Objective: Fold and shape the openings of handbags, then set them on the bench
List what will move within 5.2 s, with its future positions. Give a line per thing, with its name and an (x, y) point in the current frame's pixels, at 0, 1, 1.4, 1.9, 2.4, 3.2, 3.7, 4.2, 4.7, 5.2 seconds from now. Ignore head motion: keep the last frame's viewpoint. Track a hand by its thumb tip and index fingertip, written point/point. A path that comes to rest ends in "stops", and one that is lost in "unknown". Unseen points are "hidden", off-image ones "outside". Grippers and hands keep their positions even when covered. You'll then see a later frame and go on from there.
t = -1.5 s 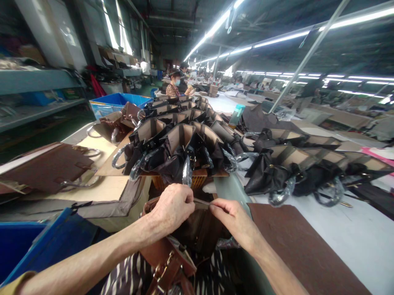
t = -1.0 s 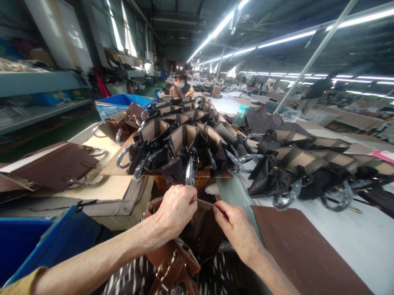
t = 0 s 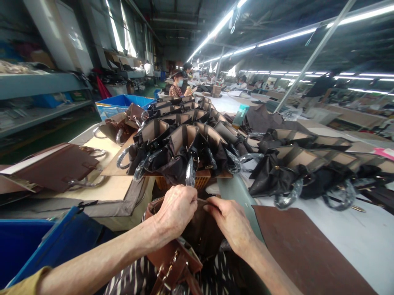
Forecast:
brown leather handbag with tan lining: (191, 242) (185, 239) (182, 240) (181, 244) (176, 248) (173, 247) (167, 246) (168, 243) (148, 262) (164, 285)
left hand: (191, 202)/(192, 208) (181, 203)/(186, 189) (181, 207)/(184, 205) (180, 204)/(182, 209) (177, 204)/(181, 211) (167, 219)/(172, 204) (140, 211)/(150, 213) (150, 216)/(161, 197) (128, 216)/(150, 201) (123, 253)/(150, 244)
right hand: (209, 205)/(207, 211) (202, 202)/(203, 213) (202, 203)/(205, 216) (201, 205)/(204, 217) (188, 204)/(186, 211) (179, 203)/(177, 204) (176, 202)/(181, 207) (197, 208)/(195, 210) (184, 228)/(197, 237) (195, 230)/(202, 243)

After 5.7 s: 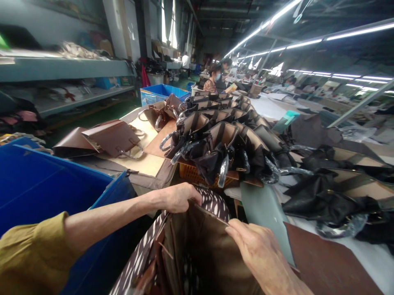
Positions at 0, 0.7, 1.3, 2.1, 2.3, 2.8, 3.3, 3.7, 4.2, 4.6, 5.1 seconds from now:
brown leather handbag with tan lining: (202, 252) (205, 257) (203, 255) (207, 260) stops
left hand: (183, 207)/(201, 215) (185, 208)/(200, 214) (188, 208)/(203, 209) (198, 212)/(198, 216) (197, 211)/(198, 213) (196, 207)/(196, 210) (196, 207)/(196, 211) (193, 214)/(200, 197) (198, 213)/(193, 216) (199, 208)/(197, 214) (199, 206)/(196, 214)
right hand: (229, 226)/(233, 237) (214, 219)/(210, 215) (213, 217)/(208, 218) (213, 215)/(210, 217) (213, 214)/(209, 213) (211, 212)/(209, 216) (212, 211)/(208, 214) (207, 211)/(204, 215) (211, 211)/(208, 216) (212, 211)/(210, 219) (209, 211)/(206, 215)

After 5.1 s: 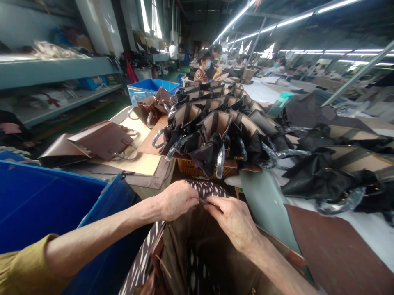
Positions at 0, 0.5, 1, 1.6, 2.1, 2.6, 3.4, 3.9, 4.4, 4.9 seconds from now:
brown leather handbag with tan lining: (207, 252) (206, 256) (209, 247) (202, 229) (204, 228) (207, 229) (202, 233) (202, 231) (203, 229) (201, 228)
left hand: (196, 200)/(194, 209) (196, 202)/(194, 213) (184, 228)/(201, 202) (171, 191)/(181, 179) (173, 195)/(183, 192) (190, 194)/(193, 195) (187, 195)/(185, 201) (186, 191)/(187, 195) (188, 190)/(187, 191) (188, 187)/(190, 192)
right hand: (207, 205)/(205, 209) (206, 203)/(201, 209) (207, 203)/(204, 207) (218, 198)/(220, 202) (219, 197)/(221, 201) (220, 196)/(223, 200) (211, 196)/(211, 200) (210, 192)/(218, 200) (211, 191)/(217, 199) (212, 191)/(214, 199)

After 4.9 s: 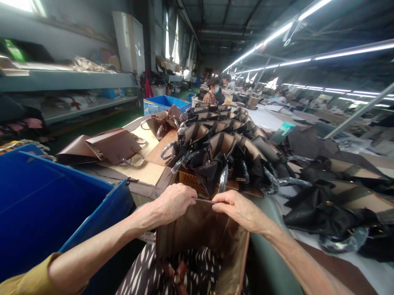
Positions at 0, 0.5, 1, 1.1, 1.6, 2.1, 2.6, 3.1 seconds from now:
brown leather handbag with tan lining: (202, 244) (192, 251) (192, 249) (191, 249) (190, 252) (189, 254) (185, 256) (185, 260)
left hand: (193, 200)/(194, 206) (182, 208)/(182, 218) (168, 224)/(170, 215) (165, 221)/(171, 214) (168, 216)/(169, 220) (166, 219)/(163, 229) (166, 226)/(169, 223) (157, 226)/(159, 233)
right hand: (215, 208)/(216, 217) (199, 213)/(197, 214) (192, 209)/(196, 217) (191, 209)/(195, 217) (190, 212)/(195, 219) (188, 212)/(189, 218) (170, 215)/(175, 225) (173, 217)/(175, 226)

